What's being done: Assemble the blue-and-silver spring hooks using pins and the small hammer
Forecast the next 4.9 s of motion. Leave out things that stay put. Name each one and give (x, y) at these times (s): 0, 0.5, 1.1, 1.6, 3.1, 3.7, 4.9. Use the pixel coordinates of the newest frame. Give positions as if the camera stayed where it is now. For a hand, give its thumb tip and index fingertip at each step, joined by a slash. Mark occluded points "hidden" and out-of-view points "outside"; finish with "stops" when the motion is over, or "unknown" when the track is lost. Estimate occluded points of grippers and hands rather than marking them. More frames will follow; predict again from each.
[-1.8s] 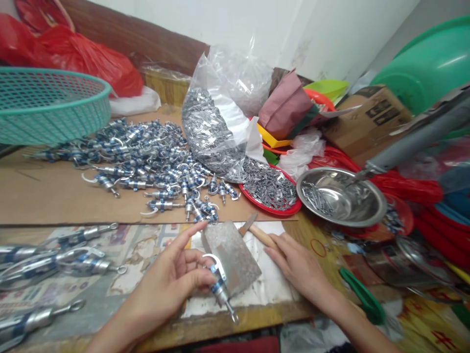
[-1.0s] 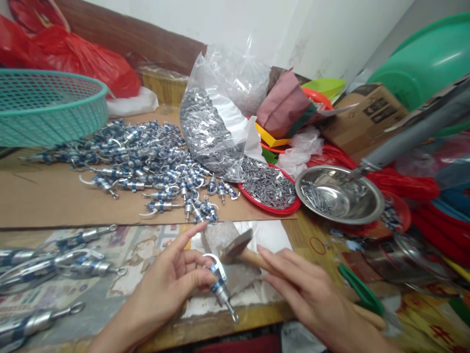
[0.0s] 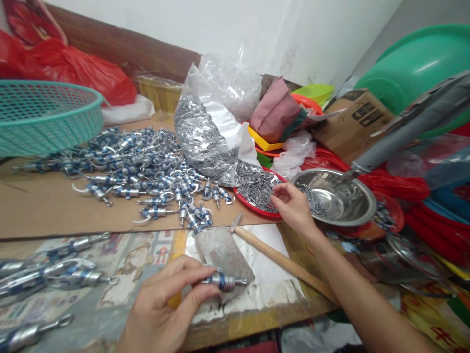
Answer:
small wooden-handled hammer: (278, 257) (278, 257) (278, 257) (278, 257) (278, 257) (278, 257) (266, 242)
blue-and-silver spring hook: (220, 280) (222, 280) (221, 285) (216, 281) (211, 296) (211, 296) (216, 290)
left hand: (212, 280)/(221, 274) (216, 291)/(227, 267) (204, 283)/(214, 283) unknown
right hand: (268, 195)/(268, 193) (227, 290)/(246, 271) (241, 314)/(223, 305) (226, 287)/(220, 282) (218, 283)/(210, 282) (232, 295)/(226, 267) (265, 247)/(257, 235)

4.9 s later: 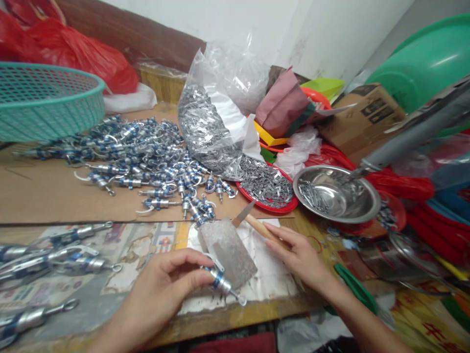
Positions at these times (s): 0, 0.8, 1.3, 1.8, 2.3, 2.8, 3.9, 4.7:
small wooden-handled hammer: (270, 236) (283, 254) stops
blue-and-silver spring hook: (220, 280) (223, 276) (224, 276) (226, 289) (219, 286) (220, 286) (214, 279) (214, 281)
left hand: (214, 272)/(217, 270) (211, 274)/(221, 262) (215, 277)/(221, 247) (223, 289)/(233, 283) (210, 284)/(218, 292) (226, 308)/(209, 252) (214, 272)/(214, 228) (216, 272)/(216, 228)
right hand: (268, 241)/(261, 229) (261, 208)/(254, 205) (231, 268)/(221, 271) (234, 284)/(242, 278) (237, 306)/(215, 294) (231, 300)/(215, 282) (254, 216)/(253, 220) (223, 270)/(211, 270)

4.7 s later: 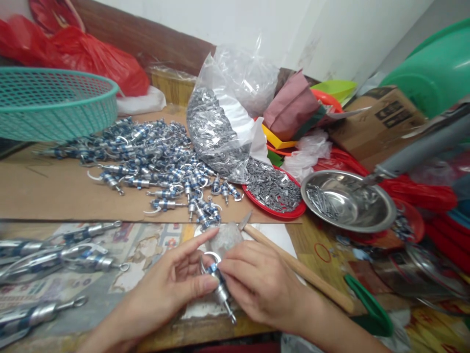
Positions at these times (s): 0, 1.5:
small wooden-handled hammer: (294, 263) (281, 251)
right hand: (230, 275)/(217, 274) (276, 254)/(271, 247)

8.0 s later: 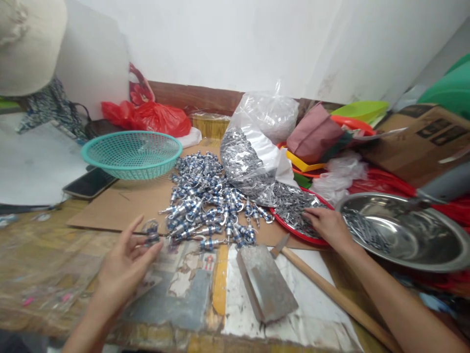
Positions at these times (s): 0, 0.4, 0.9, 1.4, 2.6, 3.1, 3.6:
blue-and-silver spring hook: (152, 234) (251, 284) (256, 292) (263, 309) (258, 310) (256, 304) (257, 305)
left hand: (164, 237)/(145, 215) (255, 287)/(250, 263) (261, 301)/(261, 273) (253, 298)/(253, 304) (256, 287)/(242, 254) (256, 289)/(240, 248) (256, 292)/(244, 250)
right hand: (304, 214)/(299, 213) (300, 234)/(292, 233) (274, 299)/(268, 292) (279, 331)/(265, 329) (316, 226)/(304, 226) (306, 225)/(307, 222) (293, 241)/(288, 243)

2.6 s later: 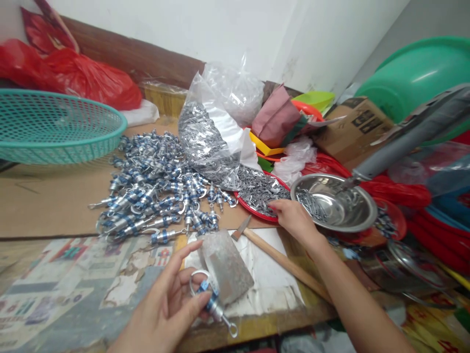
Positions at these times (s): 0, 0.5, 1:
right hand: (275, 207)/(265, 208) (267, 207)/(268, 204) (253, 224)/(248, 226)

